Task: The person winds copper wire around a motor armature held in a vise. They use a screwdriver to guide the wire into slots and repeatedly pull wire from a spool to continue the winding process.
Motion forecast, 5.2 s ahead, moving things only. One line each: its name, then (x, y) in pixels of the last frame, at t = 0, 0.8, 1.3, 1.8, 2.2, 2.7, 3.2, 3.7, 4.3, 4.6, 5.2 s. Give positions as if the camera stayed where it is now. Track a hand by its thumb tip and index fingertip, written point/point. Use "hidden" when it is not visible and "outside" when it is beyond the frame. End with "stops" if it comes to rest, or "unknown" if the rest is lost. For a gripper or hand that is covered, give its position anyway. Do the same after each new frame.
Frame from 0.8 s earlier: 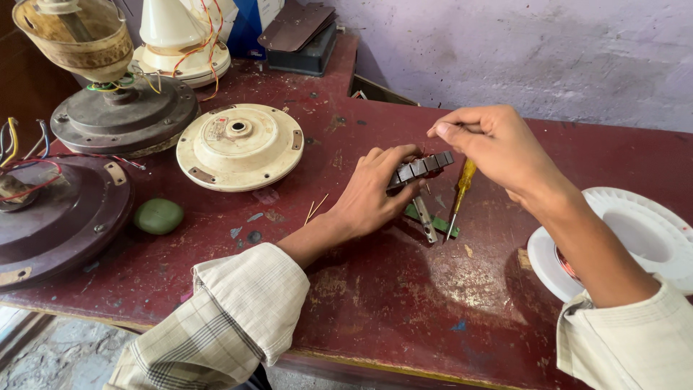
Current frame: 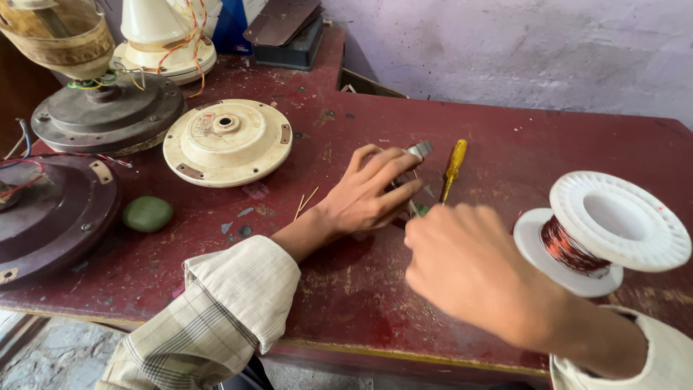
slotted metal motor armature with shaft: (405, 163) (396, 166) (391, 165) (388, 166) (391, 166) (388, 165) (396, 161) (406, 161) (402, 164) stops
strand of copper wire: (415, 208) (525, 169) (485, 180) (427, 195) (462, 187) (426, 196) (420, 178) (412, 192) (434, 180) (431, 177) (419, 188)
left hand: (407, 203)/(425, 181) (415, 218)/(396, 220) (419, 214)/(413, 205) (419, 216)/(412, 207) (423, 212)/(412, 213) (411, 215)/(413, 207) (414, 215)/(419, 199) (404, 179)/(403, 137) (399, 179)/(407, 144) stops
right hand: (425, 252)/(435, 255) (604, 128)/(607, 133) (515, 123)/(503, 132) (437, 166)/(438, 180) (512, 142)/(510, 174) (445, 171)/(439, 164) (420, 197)/(425, 188) (419, 203)/(421, 205) (441, 184)/(433, 189) (443, 179)/(429, 170) (412, 199)/(417, 148)

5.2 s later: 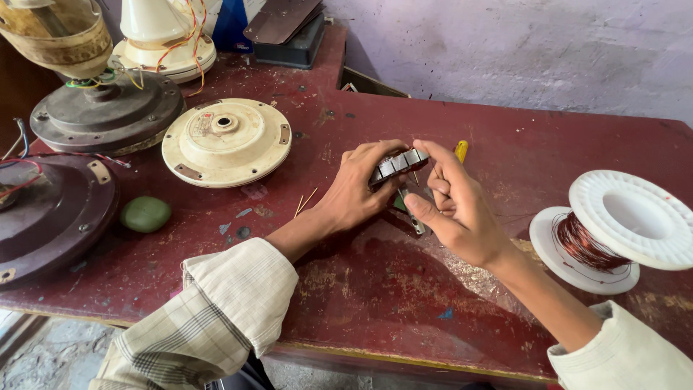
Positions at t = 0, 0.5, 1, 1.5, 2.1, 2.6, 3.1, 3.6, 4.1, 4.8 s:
strand of copper wire: (420, 188) (387, 209) (412, 219) (404, 233) (413, 242) (412, 260) (414, 261) (423, 257) stops
left hand: (401, 183)/(403, 141) (395, 181)/(392, 146) (383, 186)/(399, 144) (401, 180)/(401, 144) (402, 181)/(400, 152) (399, 180)/(400, 147) (397, 181)/(397, 151) stops
right hand: (412, 200)/(418, 147) (391, 237)/(389, 237) (416, 248)/(429, 267) (399, 287)/(415, 300) (411, 195)/(410, 182) (408, 202)/(408, 174) (411, 204)/(407, 180) (414, 204)/(412, 175) (413, 204)/(408, 184) (413, 202)/(408, 173)

